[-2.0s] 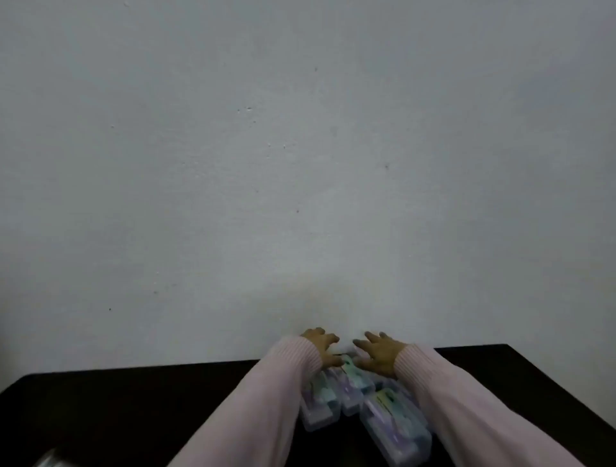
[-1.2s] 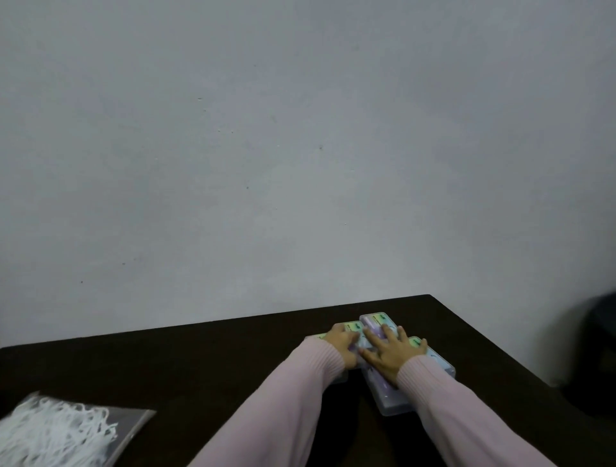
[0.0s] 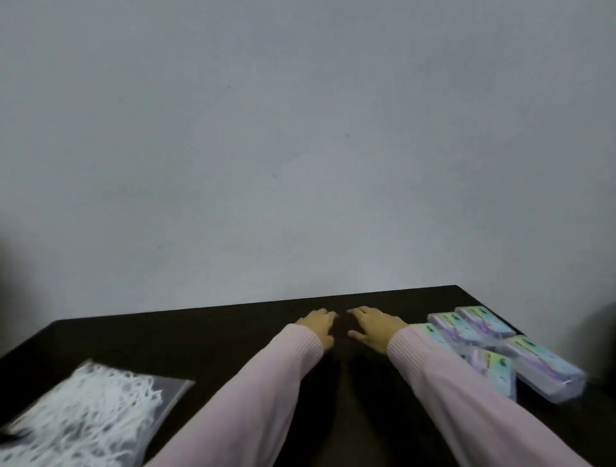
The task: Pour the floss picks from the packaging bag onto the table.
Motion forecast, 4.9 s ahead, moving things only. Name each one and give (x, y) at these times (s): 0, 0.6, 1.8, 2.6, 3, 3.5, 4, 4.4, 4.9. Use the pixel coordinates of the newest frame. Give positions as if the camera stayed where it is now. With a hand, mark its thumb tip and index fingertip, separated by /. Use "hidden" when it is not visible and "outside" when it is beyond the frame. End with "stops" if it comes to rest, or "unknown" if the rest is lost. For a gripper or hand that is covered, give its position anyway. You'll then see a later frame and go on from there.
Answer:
clear plastic bag of floss picks: (94, 416) (105, 445) (45, 402) (209, 325) (276, 318) (279, 327) (274, 328) stops
left hand: (330, 335)/(337, 312) (114, 389)/(125, 361) (30, 397)/(22, 394) (202, 322)/(194, 292) (275, 318)/(282, 306) (309, 340)/(304, 336) (299, 339)/(297, 338) (302, 341)/(300, 343) (296, 337)/(297, 340)
right hand: (347, 331)/(346, 308) (157, 396)/(165, 376) (88, 371)/(90, 357) (240, 302)/(225, 305) (299, 308)/(287, 303) (309, 334)/(301, 329) (300, 335)/(288, 332) (299, 335)/(298, 339) (300, 338)/(295, 343)

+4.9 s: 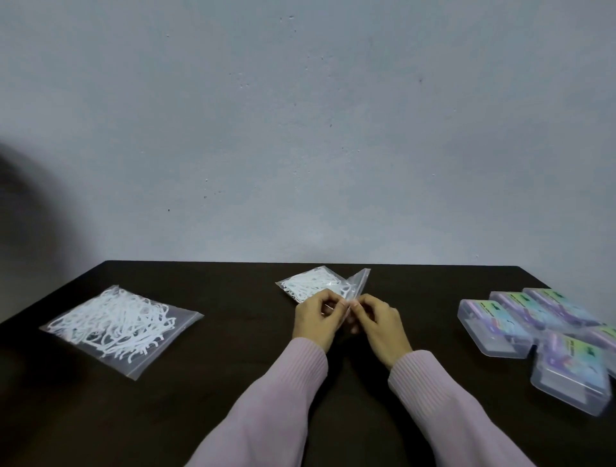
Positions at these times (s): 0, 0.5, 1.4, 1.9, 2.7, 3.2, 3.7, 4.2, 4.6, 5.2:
clear plastic bag of floss picks: (323, 288) (319, 289) (335, 291) (350, 290) (349, 313) (350, 305) (343, 300) (328, 295) (323, 287) (326, 295)
left hand: (346, 298)/(347, 302) (348, 294)/(344, 298) (314, 272)/(309, 279) (330, 277)/(326, 293) (351, 324)/(332, 268) (345, 329)/(320, 270) (330, 314)/(316, 264) (311, 314)/(302, 273) (311, 306)/(292, 267) (307, 314)/(300, 264)
right hand: (351, 300)/(344, 305) (345, 301)/(342, 315) (371, 297)/(374, 304) (382, 287)/(371, 297) (374, 301)/(375, 290) (377, 303)/(365, 296) (373, 295)/(356, 288) (346, 305)/(339, 291) (346, 295)/(345, 290) (342, 312)/(342, 293)

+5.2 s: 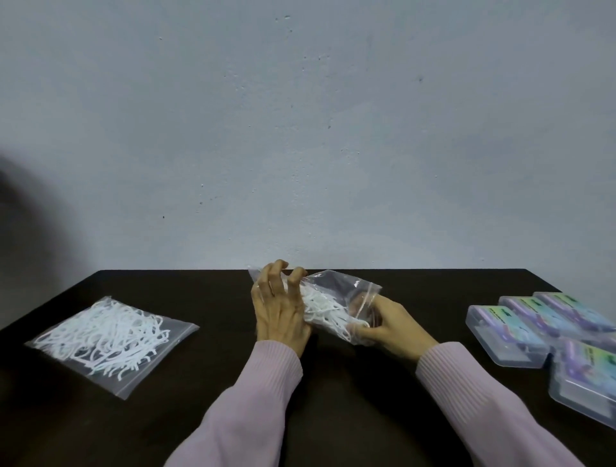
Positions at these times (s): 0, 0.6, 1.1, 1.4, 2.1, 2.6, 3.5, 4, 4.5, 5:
clear plastic bag of floss picks: (327, 303) (333, 302) (322, 298) (303, 293) (286, 281) (305, 283) (311, 275) (323, 286) (331, 293) (334, 297)
bunch of white floss picks: hidden (348, 305) (353, 298) (363, 306) (366, 327) (363, 336) stops
left hand: (308, 323)/(300, 272) (299, 337)/(302, 283) (298, 304)/(293, 263) (280, 329)/(272, 284) (269, 296)/(247, 263) (295, 308)/(270, 271) (268, 301)/(271, 252) (270, 304)/(286, 251) (283, 300)/(289, 266) (278, 304)/(308, 257)
right hand: (345, 321)/(345, 301) (347, 315)/(343, 314) (370, 299)/(365, 303) (374, 308)/(370, 317) (377, 330)/(368, 312) (349, 308)/(349, 304) (364, 297)/(365, 289) (357, 299)/(357, 268) (350, 301)/(336, 300) (344, 324)/(340, 307)

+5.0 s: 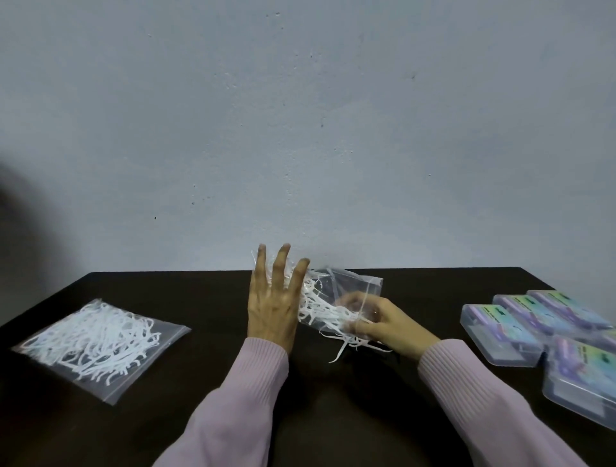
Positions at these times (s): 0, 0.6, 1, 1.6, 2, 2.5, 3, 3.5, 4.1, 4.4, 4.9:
clear plastic bag of floss picks: (327, 297) (330, 305) (324, 298) (298, 280) (308, 282) (303, 279) (301, 270) (301, 263) (290, 267) (278, 265) (311, 275)
bunch of white floss picks: (354, 341) (354, 341) (354, 341) (363, 331) (373, 348) stops
left hand: (271, 305)/(300, 257) (290, 317)/(312, 265) (276, 309)/(304, 261) (260, 308)/(262, 255) (262, 304)/(272, 255) (261, 294)/(264, 248) (274, 290)/(258, 249) (273, 289)/(255, 250) (266, 292)/(247, 253) (253, 294)/(232, 255) (283, 299)/(269, 259)
right hand: (337, 324)/(333, 307) (328, 332)/(332, 325) (342, 314)/(341, 304) (361, 319)/(355, 304) (346, 308)/(338, 299) (352, 317)/(346, 311) (348, 302)/(345, 294) (360, 287)/(361, 281) (372, 292)/(369, 284) (368, 302)/(369, 305) (363, 283)/(350, 283)

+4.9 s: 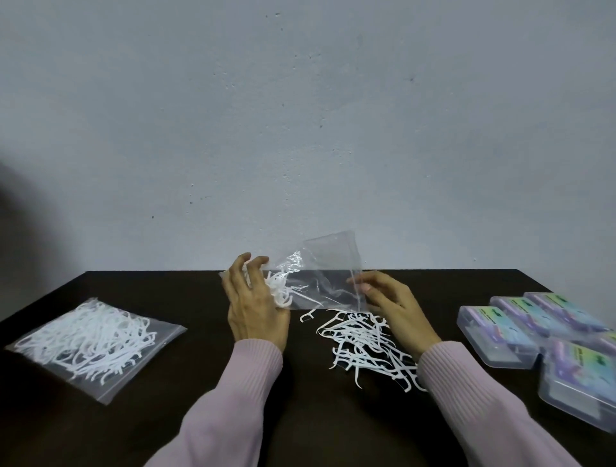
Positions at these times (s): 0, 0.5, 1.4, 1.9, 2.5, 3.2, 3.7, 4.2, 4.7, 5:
clear plastic bag of floss picks: (308, 275) (315, 276) (331, 295) (330, 303) (330, 299) (289, 275) (309, 281) (320, 286) (325, 291) (318, 286)
left hand: (280, 300)/(267, 260) (274, 295)/(264, 234) (322, 314)/(295, 259) (326, 317)/(295, 257) (310, 324)/(313, 261) (262, 295)/(254, 250) (285, 294)/(271, 248) (318, 316)/(288, 247) (322, 309)/(292, 249) (303, 312)/(278, 248)
right hand: (360, 284)/(347, 284) (373, 296)/(358, 270) (341, 305)/(333, 293) (332, 319)/(333, 324) (351, 294)/(344, 291) (370, 293)/(368, 299) (357, 298)/(353, 295) (342, 303)/(335, 268) (342, 309)/(340, 298) (354, 296)/(351, 287)

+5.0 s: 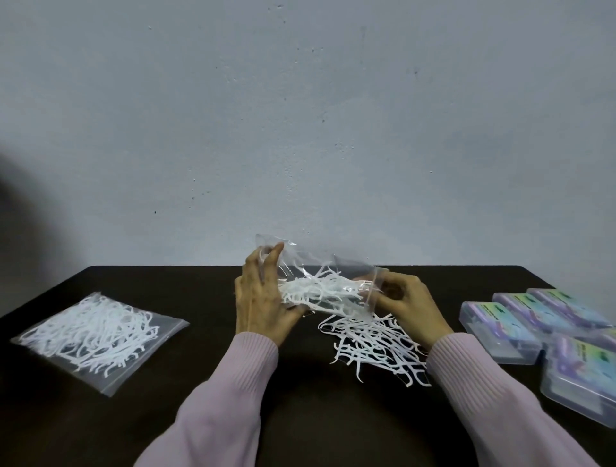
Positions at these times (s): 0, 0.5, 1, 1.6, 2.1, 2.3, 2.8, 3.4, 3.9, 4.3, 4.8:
clear plastic bag of floss picks: (320, 281) (292, 269) (287, 262) (294, 263) (304, 270) (320, 278) (316, 272) (318, 267) (327, 265) stops
left hand: (304, 307)/(280, 242) (286, 285)/(247, 240) (277, 282)/(239, 239) (285, 282)/(247, 240) (296, 288)/(258, 240) (311, 302)/(279, 241) (267, 294)/(238, 225) (321, 284)/(274, 257) (333, 286)/(297, 229) (325, 283)/(282, 228) (319, 286)/(284, 231)
right hand: (356, 291)/(353, 282) (373, 286)/(370, 281) (365, 311)/(359, 289) (364, 294)/(360, 289) (364, 285)/(356, 284) (348, 293)/(345, 266) (351, 299)/(357, 245) (353, 289)/(365, 237) (355, 283)/(370, 232) (349, 292)/(367, 234) (344, 300)/(368, 237)

